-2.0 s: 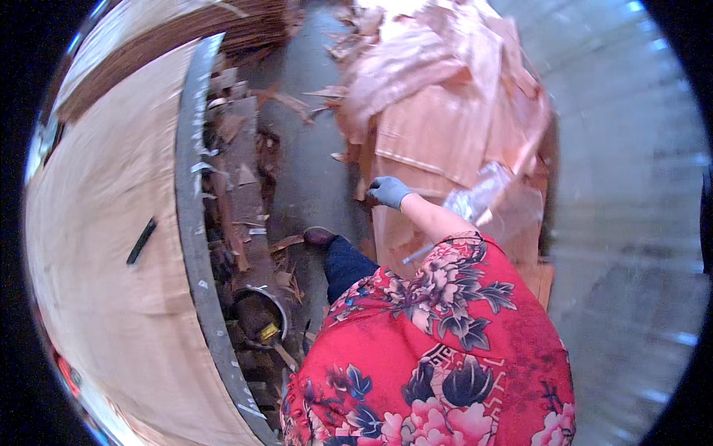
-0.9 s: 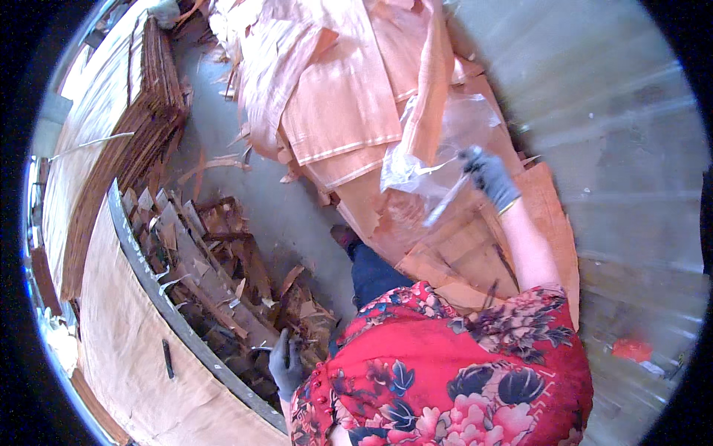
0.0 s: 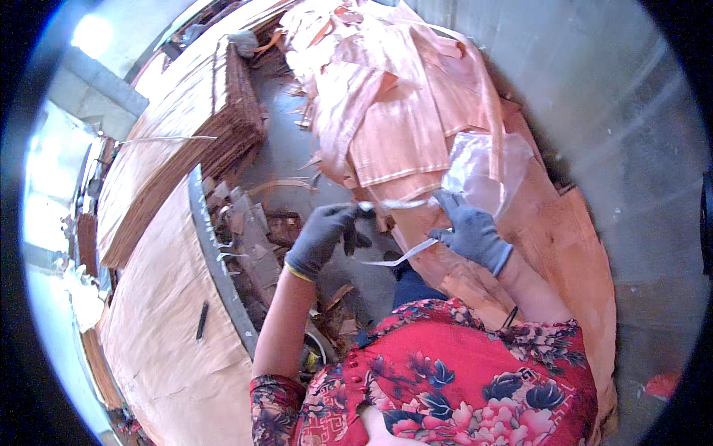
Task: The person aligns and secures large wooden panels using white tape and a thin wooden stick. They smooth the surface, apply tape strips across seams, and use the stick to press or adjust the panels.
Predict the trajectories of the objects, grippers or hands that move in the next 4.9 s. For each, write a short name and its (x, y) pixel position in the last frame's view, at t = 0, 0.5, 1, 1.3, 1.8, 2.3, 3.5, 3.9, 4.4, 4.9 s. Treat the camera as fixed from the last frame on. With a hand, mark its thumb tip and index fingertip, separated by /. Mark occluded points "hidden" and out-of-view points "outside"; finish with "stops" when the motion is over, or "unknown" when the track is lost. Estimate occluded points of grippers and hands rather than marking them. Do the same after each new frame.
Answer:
white perforated tape strip: (407, 205) (366, 255) (356, 275) (306, 289) (291, 302) (296, 324) (312, 324) (319, 324) (322, 317) (388, 382)
wooden-handled brush with yellow band: (313, 361) (313, 361) (313, 361) (313, 361) (313, 361) (313, 361) (313, 361) (324, 355) (302, 356) (306, 347)
left hand: (360, 210)/(371, 216) (352, 266)/(352, 273) (324, 280)/(334, 278) (275, 306)/(276, 291) (265, 306)/(254, 301) (270, 339)/(275, 321) (312, 357)/(318, 358) (321, 362)/(325, 363) (326, 356)/(326, 358) (421, 438)/(421, 437)
right hand: (428, 235)/(433, 205) (371, 263)/(360, 253) (408, 177)/(413, 171) (393, 174)/(389, 167) (273, 299)/(273, 303) (275, 325)/(274, 325) (333, 334)/(320, 343) (347, 355)/(341, 357) (321, 349)/(311, 355) (319, 345)/(304, 350)

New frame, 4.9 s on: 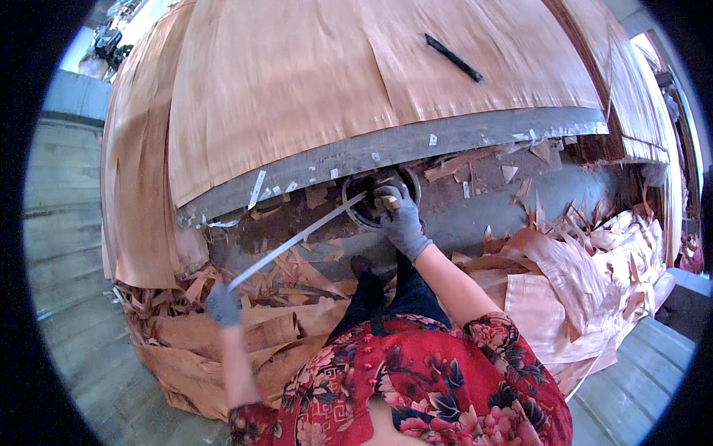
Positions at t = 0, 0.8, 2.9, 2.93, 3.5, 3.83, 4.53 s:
white perforated tape strip: (299, 239) (288, 266) (390, 98) (391, 99) (443, 128) (410, 114) (437, 76)
wooden-handled brush with yellow band: (385, 197) (368, 208) stops
left hand: (230, 289)/(231, 287) (265, 249)/(278, 248) (385, 117)/(373, 82) (385, 120)/(376, 86) (405, 79)/(388, 46) (403, 78)/(383, 50) (354, 32)/(319, 3)
right hand: (383, 210)/(380, 189) (301, 281)/(290, 259) (387, 97)/(410, 103) (387, 97)/(410, 103) (411, 105)/(417, 109) (423, 111)/(417, 115) (381, 44)/(390, 56)

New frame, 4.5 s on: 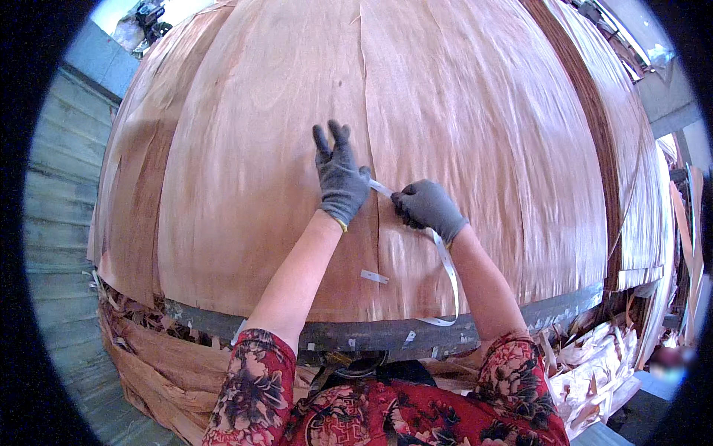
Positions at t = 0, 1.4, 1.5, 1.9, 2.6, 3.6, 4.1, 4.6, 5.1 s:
white perforated tape strip: (443, 254) (297, 298) (305, 310) (281, 301) (242, 285) (202, 93) (251, 36) outside outside
left hand: (370, 166)/(335, 121) (185, 337)/(170, 318) (175, 332)/(166, 317) (168, 351)/(163, 346) (128, 205)/(126, 194) (205, 28)/(210, 15) outside outside outside
right hand: (396, 195)/(402, 210) (273, 259)/(273, 264) (272, 252)/(271, 259) (221, 215)/(223, 222) (238, 225)/(236, 230) (235, 60)/(235, 64) (291, 12)/(290, 15) outside outside

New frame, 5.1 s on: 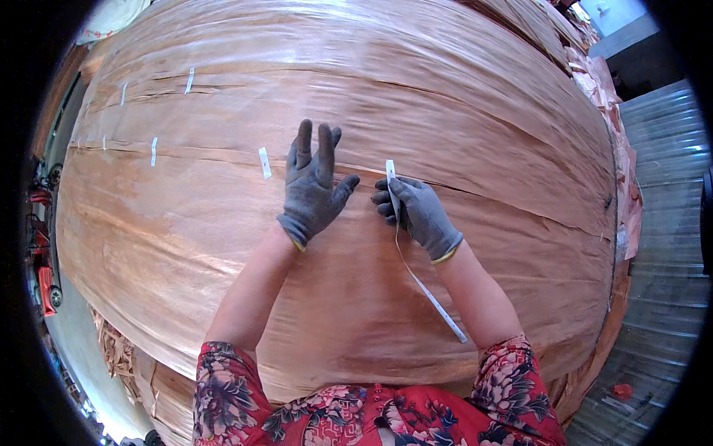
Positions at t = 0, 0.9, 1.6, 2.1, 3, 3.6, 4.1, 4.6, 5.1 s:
white perforated tape strip: (410, 268) (419, 263) (452, 267) (466, 263) (436, 257) (452, 248) (499, 265) (515, 259) (513, 257)
left hand: (350, 178)/(328, 125) (373, 172)/(384, 151) (380, 173)/(382, 144) (368, 163)/(371, 128) (396, 147)/(380, 100) (420, 158)/(414, 115) (500, 197)/(515, 169) (517, 226)/(538, 206) (517, 226)/(534, 210)
right hand: (394, 178)/(380, 187) (399, 203)/(390, 217) (423, 209)/(418, 221) (448, 195)/(440, 208) (420, 202)/(414, 217) (452, 204)/(453, 218) (554, 229)/(545, 228) (560, 227)/(550, 225) (559, 226)/(549, 224)

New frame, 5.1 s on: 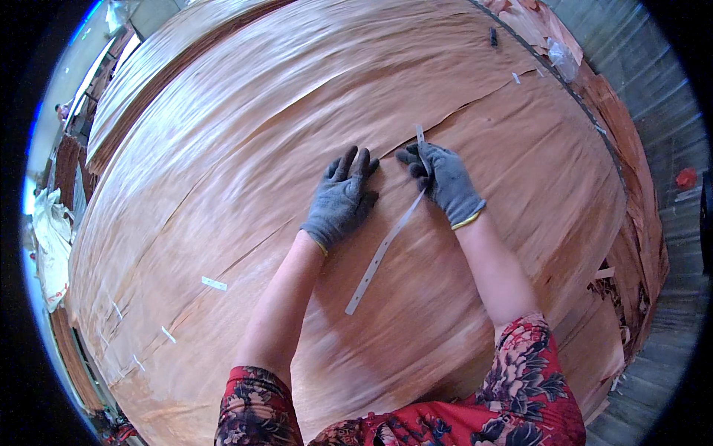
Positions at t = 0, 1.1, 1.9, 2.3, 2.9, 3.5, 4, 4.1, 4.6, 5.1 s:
white perforated tape strip: (397, 229) (432, 216) (421, 237) (361, 253) (258, 213) (285, 198) (272, 202) (274, 208) (297, 185) (320, 163)
left hand: (373, 194)/(373, 159) (397, 168)/(388, 135) (414, 177)/(412, 153) (226, 205)/(194, 186) (204, 218)/(184, 199) (206, 217)/(183, 192) (204, 184)/(183, 168) (206, 185)/(185, 169) unknown
right hand: (422, 141)/(409, 151) (406, 161)/(423, 172) (426, 172)/(414, 155) (298, 192)/(309, 208) (190, 190)/(205, 197) (209, 186)/(228, 181) (213, 190)/(228, 190) (211, 187)/(223, 188) (210, 202)/(211, 203) (283, 115)/(289, 124)

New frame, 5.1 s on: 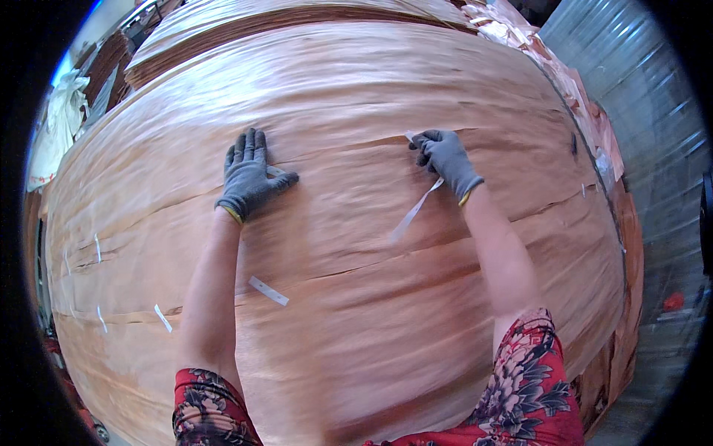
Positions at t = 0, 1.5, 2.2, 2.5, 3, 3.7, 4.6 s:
white perforated tape strip: (423, 201) (466, 182) (438, 149) (464, 230) (276, 261) (231, 216) hidden
left hand: (290, 174)/(257, 131) (415, 156)/(409, 124) (423, 159)/(425, 140) (424, 178)/(411, 125) (176, 221)/(150, 196) (174, 220)/(152, 196) (186, 216)/(187, 195)
right hand: (409, 135)/(407, 146) (425, 142)/(434, 155) (446, 152)/(443, 150) (481, 175)/(472, 179) (260, 234)/(273, 252) (180, 196)/(194, 203) (191, 221)/(197, 217)

